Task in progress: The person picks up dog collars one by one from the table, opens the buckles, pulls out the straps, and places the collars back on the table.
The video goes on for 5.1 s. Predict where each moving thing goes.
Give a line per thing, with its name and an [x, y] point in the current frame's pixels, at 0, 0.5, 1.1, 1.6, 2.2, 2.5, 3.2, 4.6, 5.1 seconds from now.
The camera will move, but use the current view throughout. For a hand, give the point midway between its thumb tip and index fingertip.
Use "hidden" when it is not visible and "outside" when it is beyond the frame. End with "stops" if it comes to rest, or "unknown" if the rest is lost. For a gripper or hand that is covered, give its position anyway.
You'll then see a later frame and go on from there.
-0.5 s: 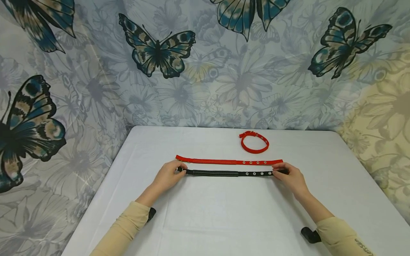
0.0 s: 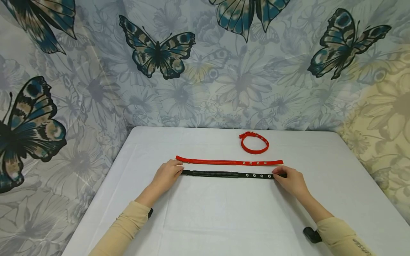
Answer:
red dog collar: [254, 143] [254, 143] [254, 143] [254, 143] [254, 143] [254, 143] [257, 145] [250, 146] [245, 147]
left hand: [188, 171] [186, 174] [186, 178] [191, 177] [223, 170] [239, 162] [250, 148] [245, 149] [240, 152]
right hand: [281, 175] [279, 177] [280, 178] [277, 178] [270, 169] [276, 157] [281, 147] [272, 148] [265, 150]

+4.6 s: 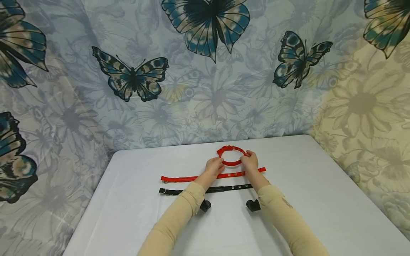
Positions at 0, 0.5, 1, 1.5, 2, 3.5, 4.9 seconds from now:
red dog collar: [231, 156] [226, 157] [216, 162] [207, 177] [207, 190] [208, 201] [207, 201]
left hand: [227, 159] [221, 162] [212, 172] [201, 187] [200, 198] [200, 208] [198, 205]
right hand: [252, 155] [245, 158] [234, 167] [224, 183] [222, 200] [223, 207] [226, 206]

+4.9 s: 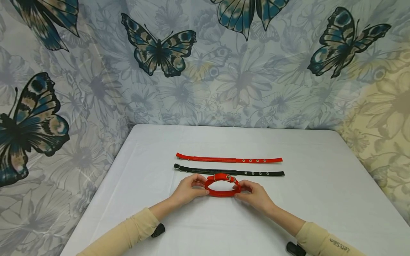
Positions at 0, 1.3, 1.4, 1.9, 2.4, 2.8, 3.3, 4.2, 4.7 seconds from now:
left hand: [213, 187] [215, 185] [215, 185] [215, 186] [215, 185] [217, 181] [218, 183] [219, 182] [222, 180]
right hand: [240, 193] [241, 189] [242, 189] [241, 185] [240, 184] stops

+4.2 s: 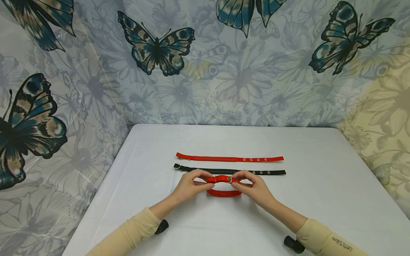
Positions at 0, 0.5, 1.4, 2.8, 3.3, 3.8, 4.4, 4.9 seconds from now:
right hand: [238, 183] [238, 182] [229, 181] [229, 179] [230, 179] [230, 179] [232, 180] [228, 178]

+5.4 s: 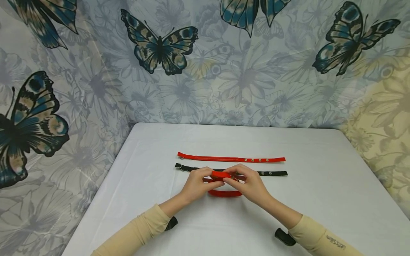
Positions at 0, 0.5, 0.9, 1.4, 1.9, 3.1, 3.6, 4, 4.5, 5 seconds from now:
red dog collar: [225, 186] [225, 186] [225, 188] [224, 193] [219, 196] [214, 197] [215, 197] [218, 192] stops
left hand: [228, 183] [227, 179] [227, 177] [226, 180] [226, 180] [227, 181] [225, 178] [223, 174] stops
right hand: [229, 178] [235, 174] [237, 168] [234, 169] [231, 172] [231, 173] [230, 173] [232, 184] stops

